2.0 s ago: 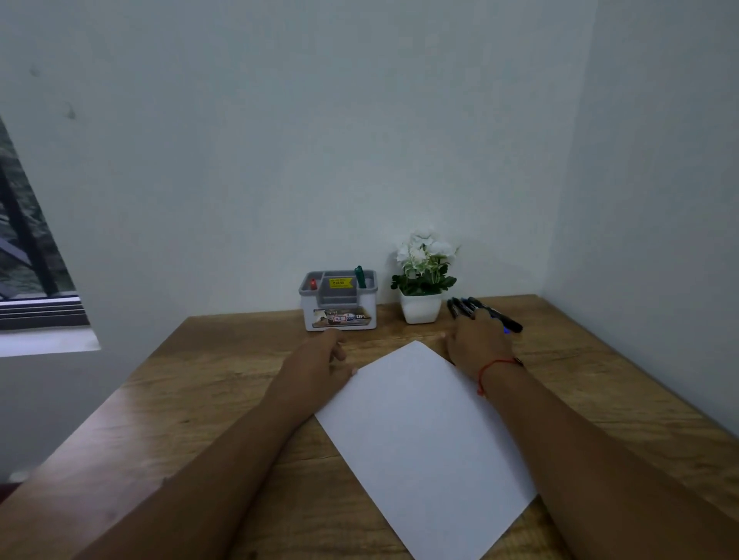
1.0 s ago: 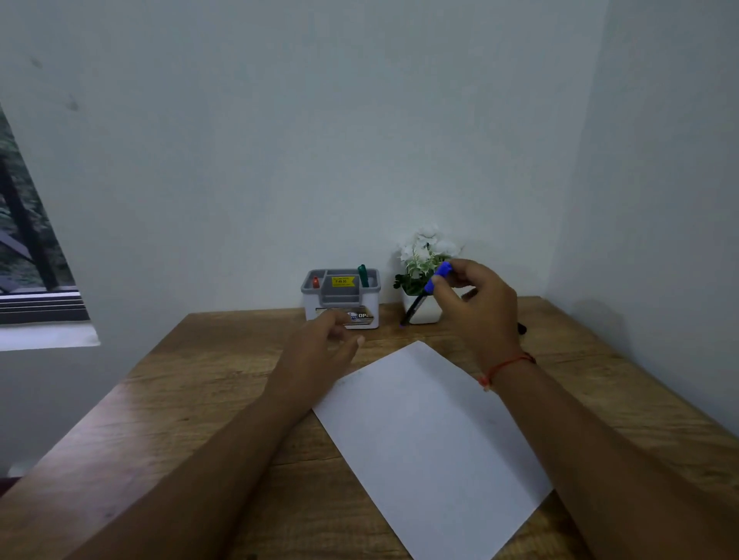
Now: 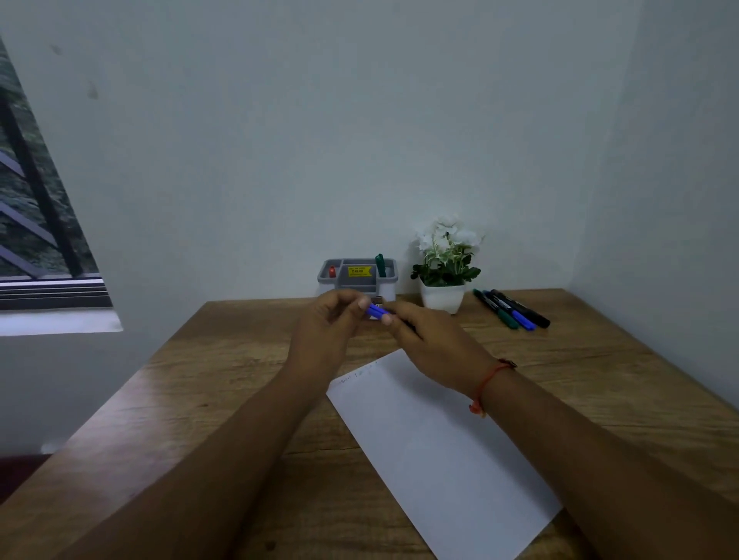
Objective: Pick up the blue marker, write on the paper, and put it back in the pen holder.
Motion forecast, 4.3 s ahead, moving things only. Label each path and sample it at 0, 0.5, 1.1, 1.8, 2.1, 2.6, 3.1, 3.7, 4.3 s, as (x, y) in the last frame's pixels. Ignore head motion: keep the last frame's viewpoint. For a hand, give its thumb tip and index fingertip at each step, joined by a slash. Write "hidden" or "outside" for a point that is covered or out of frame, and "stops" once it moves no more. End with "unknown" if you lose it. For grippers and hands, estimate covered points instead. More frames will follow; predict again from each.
blue marker: (390, 316) (402, 287) (425, 326) (423, 329) (427, 329) (423, 330) (418, 331) (421, 331) (424, 327)
blue marker cap: (376, 311) (349, 325) (357, 355) (345, 355) (339, 355) (348, 352) stops
left hand: (362, 298)/(367, 297) (366, 326)/(365, 319) (371, 361)/(372, 348) (360, 349)/(355, 338) (358, 374)/(363, 350) (352, 383)/(368, 363) stops
right hand: (384, 314)/(374, 317) (409, 322)/(394, 325) (397, 342)/(393, 346) (397, 345)/(393, 354) (399, 339)/(395, 350) (395, 350)/(398, 363) (392, 353)/(397, 365) (395, 350)/(400, 365) (399, 349)/(405, 364)

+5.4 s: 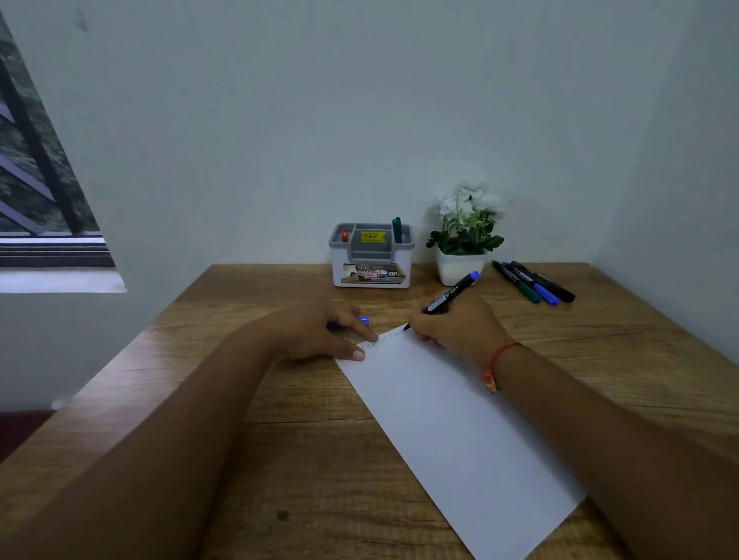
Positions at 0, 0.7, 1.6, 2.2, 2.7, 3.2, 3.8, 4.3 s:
blue marker: (446, 299) (447, 297) (450, 294) (450, 294) (470, 280) (436, 287) (418, 281) (418, 278)
blue marker cap: (363, 321) (363, 321) (361, 320) (363, 320) (358, 322) (356, 305) (343, 273) (361, 280)
left hand: (366, 353)/(383, 335) (366, 353)/(382, 335) (364, 352)/(380, 333) (367, 355)/(383, 335) (361, 328)/(361, 305) (351, 307)/(351, 298) (340, 271)/(350, 270) (358, 276)/(368, 277)
right hand: (419, 319)/(422, 331) (421, 315)/(426, 330) (425, 314)/(431, 332) (421, 313)/(427, 324) (441, 281)/(424, 288) (436, 276)/(415, 285) (428, 271)/(407, 275) (430, 268)/(409, 269)

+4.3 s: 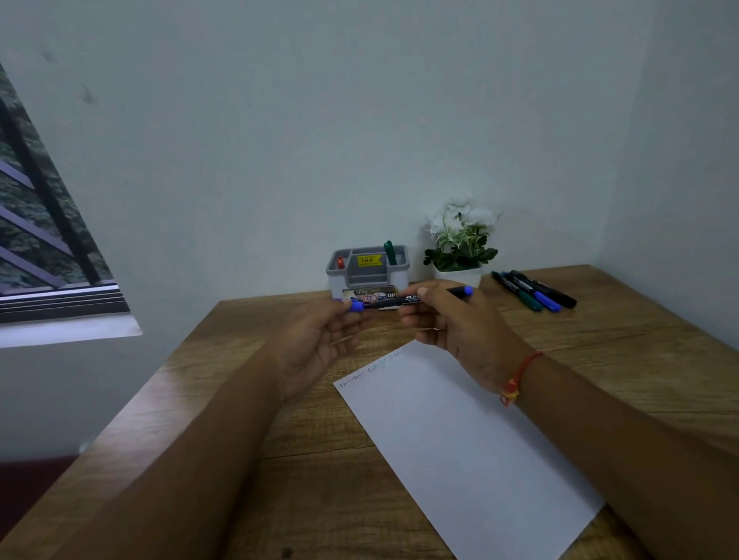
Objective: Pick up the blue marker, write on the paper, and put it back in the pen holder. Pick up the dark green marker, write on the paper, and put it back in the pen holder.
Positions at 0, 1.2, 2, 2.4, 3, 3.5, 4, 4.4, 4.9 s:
blue marker: (411, 299) (397, 305) (329, 237) (360, 255) (362, 267) stops
dark green marker: (516, 291) (516, 291) (516, 291) (516, 291) (516, 291) (516, 291) (516, 291) (498, 280) (489, 253)
blue marker cap: (357, 306) (361, 310) (305, 230) (354, 243) (361, 264) stops
dark green marker cap: (530, 301) (530, 301) (530, 301) (530, 301) (530, 301) (530, 301) (503, 293) (476, 286) (434, 274)
left hand: (352, 303)/(363, 302) (370, 317)/(370, 308) (306, 229)/(291, 222) (356, 243)/(356, 236) (362, 277)/(353, 251) (379, 334)/(370, 302) (382, 333)/(376, 307) (386, 333)/(378, 305) (390, 312)/(383, 290)
right hand: (420, 289)/(400, 292) (406, 292)/(404, 307) (408, 295)/(407, 308) (404, 298)/(405, 304) (403, 303)/(407, 308) (446, 294)/(462, 294) (524, 293)/(528, 293) (506, 288)/(523, 297) (439, 268)/(442, 270)

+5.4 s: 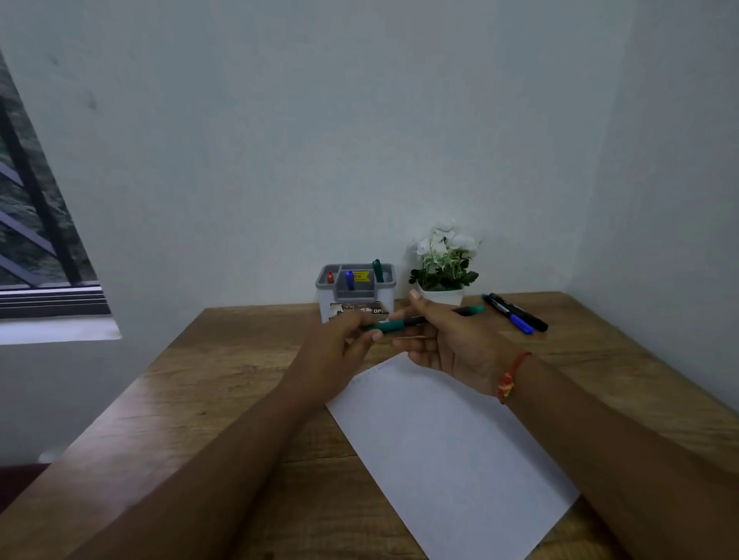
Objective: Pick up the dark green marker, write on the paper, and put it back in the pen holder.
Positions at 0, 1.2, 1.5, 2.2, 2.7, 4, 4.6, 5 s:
dark green marker: (420, 320) (434, 329) (433, 330) (437, 324) (433, 327) (435, 324) stops
dark green marker cap: (387, 327) (334, 350) (339, 355) hidden hidden hidden hidden hidden
left hand: (376, 330)/(383, 323) (337, 350)/(340, 339) (347, 358)/(341, 341) (372, 389)/(383, 364) stops
right hand: (407, 293)/(389, 315) (402, 312)/(399, 331) (399, 326)/(401, 331) (404, 340)/(405, 347) (405, 350)/(410, 363) (407, 348)/(410, 357) (408, 347)/(414, 360) (410, 345)/(416, 360)

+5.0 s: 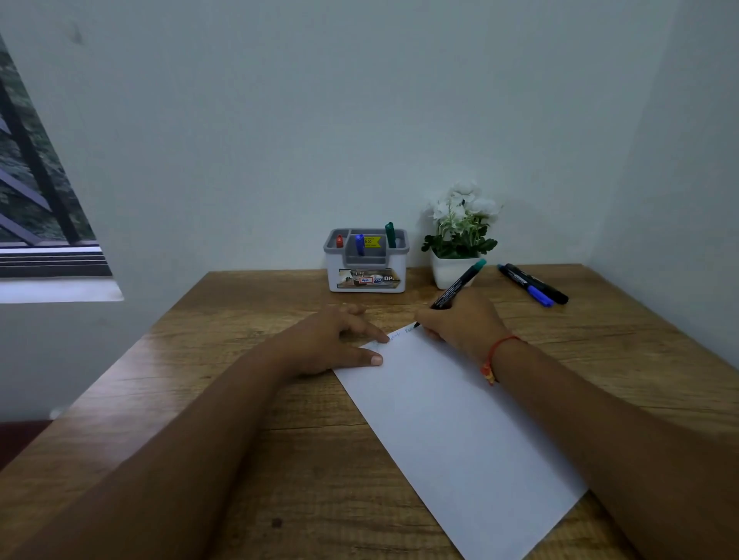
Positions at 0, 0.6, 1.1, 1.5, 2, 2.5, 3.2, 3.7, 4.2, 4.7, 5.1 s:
dark green marker: (453, 291) (455, 291) (460, 289) (461, 292) (460, 290) (461, 290) (466, 283) (444, 280) (435, 280) (414, 291) (413, 292)
dark green marker cap: hidden hidden hidden hidden hidden hidden (352, 323) (361, 296) (371, 294) stops
left hand: (384, 358)/(393, 334) (384, 359)/(394, 335) (385, 357)/(394, 335) (384, 358)/(393, 335) (383, 357)/(392, 335) (383, 358)/(392, 335) (352, 324)/(343, 309) (352, 297)/(360, 289) (363, 295)/(374, 289) (381, 308)/(384, 290) (380, 309)/(381, 287)
right hand: (423, 314)/(430, 330) (426, 316)/(428, 324) (431, 303)/(433, 322) (431, 313)/(437, 319) (426, 309)/(431, 313) (427, 309)/(433, 315) (439, 283)/(430, 290) (444, 269)/(428, 274) (436, 265)/(425, 276) (417, 278)/(417, 285) (414, 274)/(419, 293)

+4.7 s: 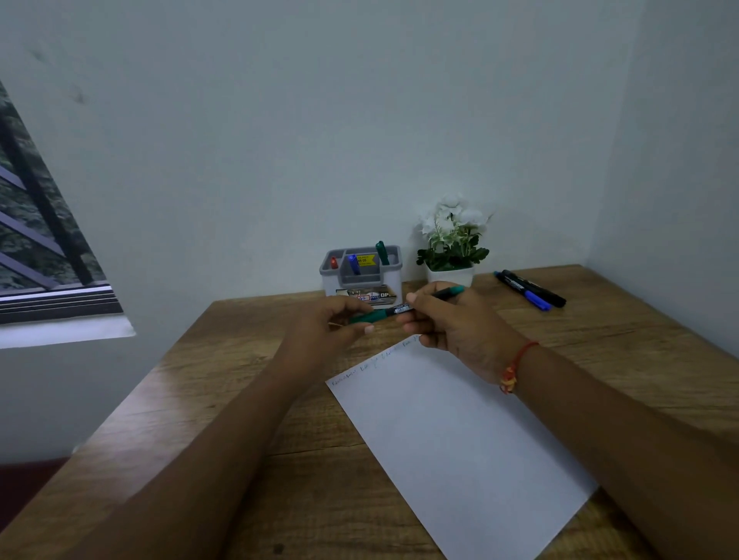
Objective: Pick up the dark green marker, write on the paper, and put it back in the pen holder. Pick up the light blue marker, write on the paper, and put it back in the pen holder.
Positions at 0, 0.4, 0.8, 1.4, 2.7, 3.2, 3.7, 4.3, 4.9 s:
dark green marker: (404, 307) (403, 308) (400, 308) (314, 250) (338, 260) (332, 263) stops
light blue marker: (525, 292) (525, 292) (525, 292) (525, 292) (525, 292) (525, 292) (516, 289) (461, 275) (440, 328)
dark green marker cap: (368, 318) (367, 316) (366, 316) (284, 252) (336, 259) stops
left hand: (374, 326)/(375, 308) (373, 327)/(371, 306) (368, 324)/(368, 307) (292, 251)/(282, 239) (338, 273)/(334, 252) (378, 330)/(368, 320) (380, 331)/(365, 326) (382, 320)/(377, 299) (375, 302)/(384, 297)
right hand: (406, 294)/(406, 301) (402, 291)/(408, 308) (400, 296)/(400, 307) (409, 291)/(410, 304) (401, 305)/(410, 315) (540, 302)/(540, 298) (531, 297)/(540, 299) (493, 234)/(479, 234) (413, 266)/(410, 266)

